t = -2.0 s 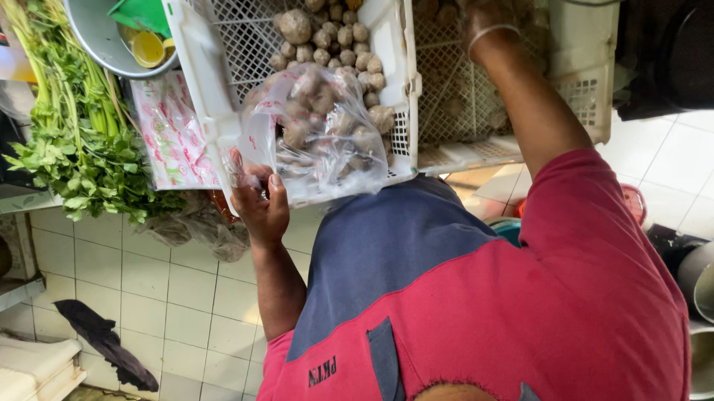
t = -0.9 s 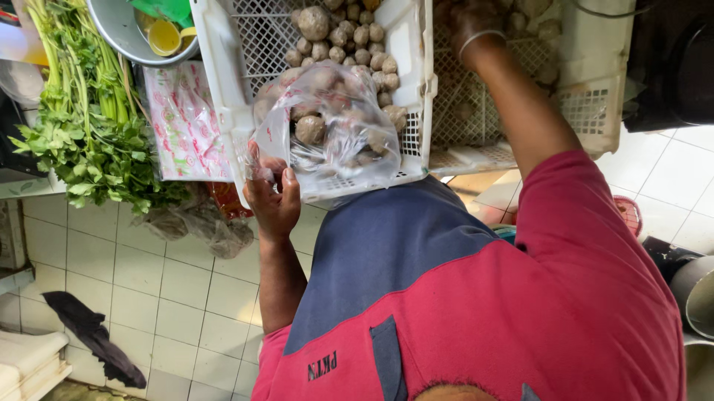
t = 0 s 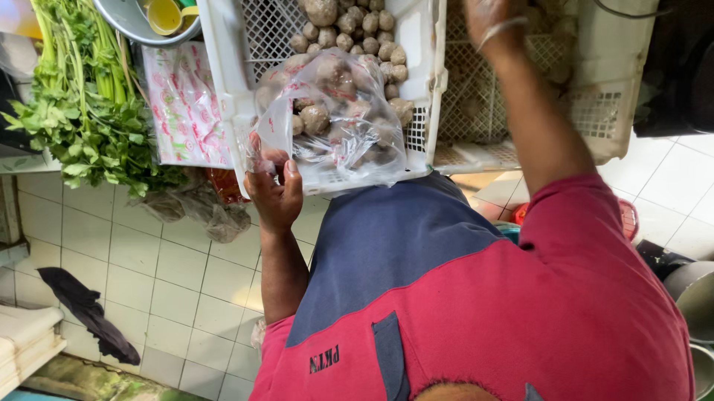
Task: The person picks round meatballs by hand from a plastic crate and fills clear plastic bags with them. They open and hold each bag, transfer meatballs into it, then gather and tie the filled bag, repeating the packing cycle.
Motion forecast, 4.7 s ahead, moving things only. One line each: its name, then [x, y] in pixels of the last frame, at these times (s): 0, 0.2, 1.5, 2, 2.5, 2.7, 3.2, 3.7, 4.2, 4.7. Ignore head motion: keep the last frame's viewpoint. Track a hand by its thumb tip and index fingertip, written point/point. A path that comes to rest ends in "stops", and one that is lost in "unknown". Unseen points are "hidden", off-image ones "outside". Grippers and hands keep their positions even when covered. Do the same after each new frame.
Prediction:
clear plastic bag of meatballs: [329, 118] [325, 118] [334, 114] [333, 116] [327, 115] [311, 121] [280, 144] [260, 154] [325, 122] [329, 109]
round meatball: hidden hidden hidden hidden hidden hidden [417, 91] [321, 97] hidden hidden
left hand: [290, 164]/[255, 132] [289, 163]/[255, 129] [288, 166]/[253, 136] [289, 164]/[254, 134] [292, 160]/[258, 129] [298, 156]/[266, 122] [305, 151]/[270, 112] [300, 152]/[263, 119] [305, 159]/[274, 124] [360, 146]/[337, 118]
right hand: [436, 7]/outside [476, 6]/outside [449, 24]/[447, 24] [345, 110]/[331, 86] outside [479, 8]/[490, 1] [419, 92]/[402, 82] [340, 104]/[332, 81] [513, 126]/[523, 114] [501, 127]/[509, 118]

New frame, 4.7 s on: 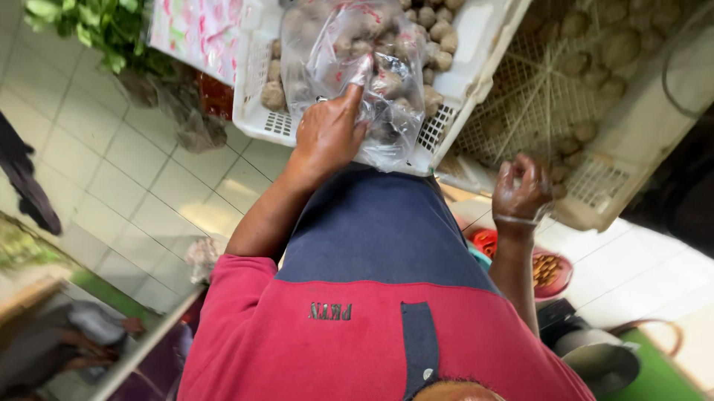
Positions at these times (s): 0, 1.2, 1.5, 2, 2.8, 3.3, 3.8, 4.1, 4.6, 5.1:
clear plastic bag of meatballs: [355, 78] [269, 243] [247, 232] [245, 229] [233, 241] [220, 255] stops
left hand: [369, 125]/[359, 86] outside/[117, 394] [193, 264]/[200, 245] [181, 283]/[195, 273] [175, 264]/[188, 262] [155, 286]/[171, 286] [185, 231]/[194, 228] [217, 202]/[206, 180] [243, 79]/[221, 40] [288, 64]/[259, 8]
right hand: [507, 164]/[518, 158] [442, 147]/[441, 144] [331, 173]/[320, 167] [289, 170]/[289, 162] [255, 212]/[265, 202] [240, 209]/[249, 200] [265, 224]/[279, 214] [301, 194]/[311, 186] [419, 114]/[421, 113] [414, 128]/[417, 115]

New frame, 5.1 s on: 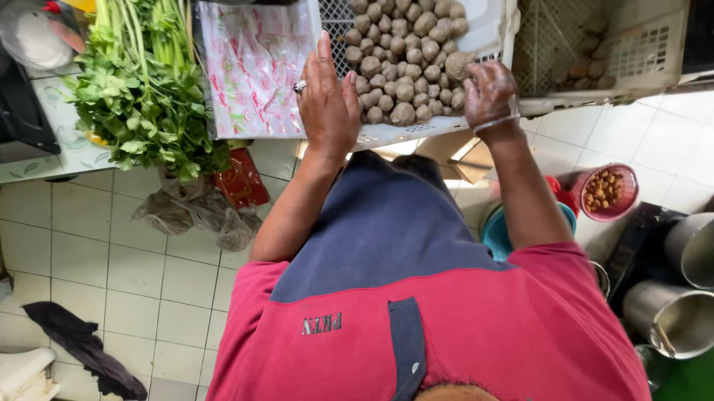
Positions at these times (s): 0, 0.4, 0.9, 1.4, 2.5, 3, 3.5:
large round meatball: [457, 65] [445, 50] hidden hidden hidden hidden hidden
left hand: [351, 74]/[320, 33] [336, 69]/[303, 40] [323, 72]/[298, 51] [326, 71]/[322, 79] [330, 67]/[310, 51] [332, 69]/[308, 46] [329, 77]/[308, 55]
right hand: [467, 81]/[467, 66] [458, 75]/[441, 65] unknown

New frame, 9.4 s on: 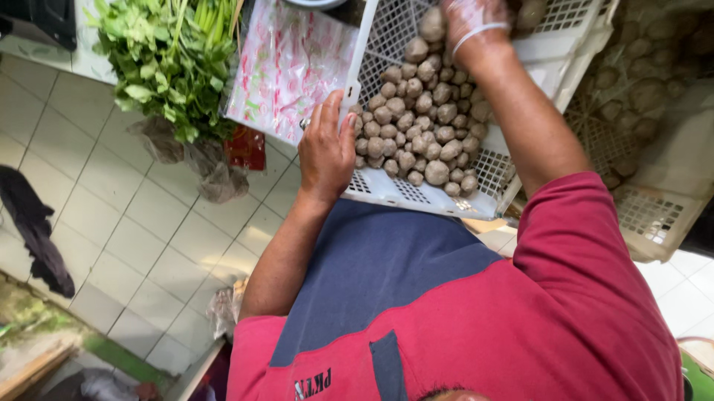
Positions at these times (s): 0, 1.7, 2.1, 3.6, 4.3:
right hand: [452, 19]/[446, 6] [437, 129]/[438, 111] [448, 69]/[423, 56] [455, 56]/[484, 28] [425, 70]/[423, 52]

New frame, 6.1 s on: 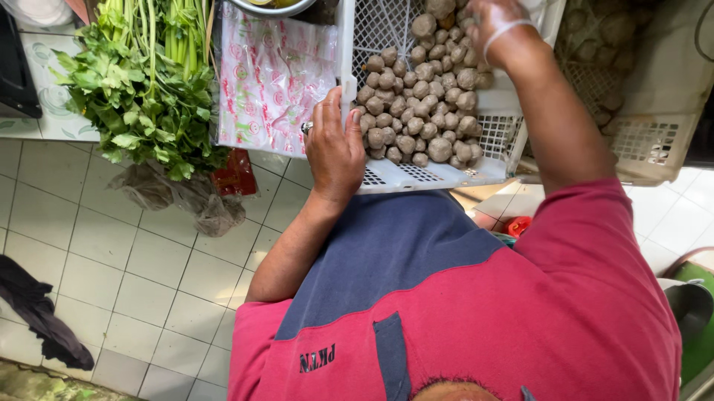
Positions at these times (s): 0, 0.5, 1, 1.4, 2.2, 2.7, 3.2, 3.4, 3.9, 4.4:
large round meatball: hidden hidden hidden hidden hidden [374, 92] [444, 109] [498, 103] [500, 41] [485, 85]
left hand: [355, 111]/[338, 85] [354, 111]/[336, 87] [349, 110]/[335, 86] [347, 108]/[336, 99] [355, 102]/[340, 84] [358, 103]/[341, 81] [348, 106]/[332, 83] [346, 112]/[332, 88] [346, 114]/[325, 102] [341, 124]/[329, 106]

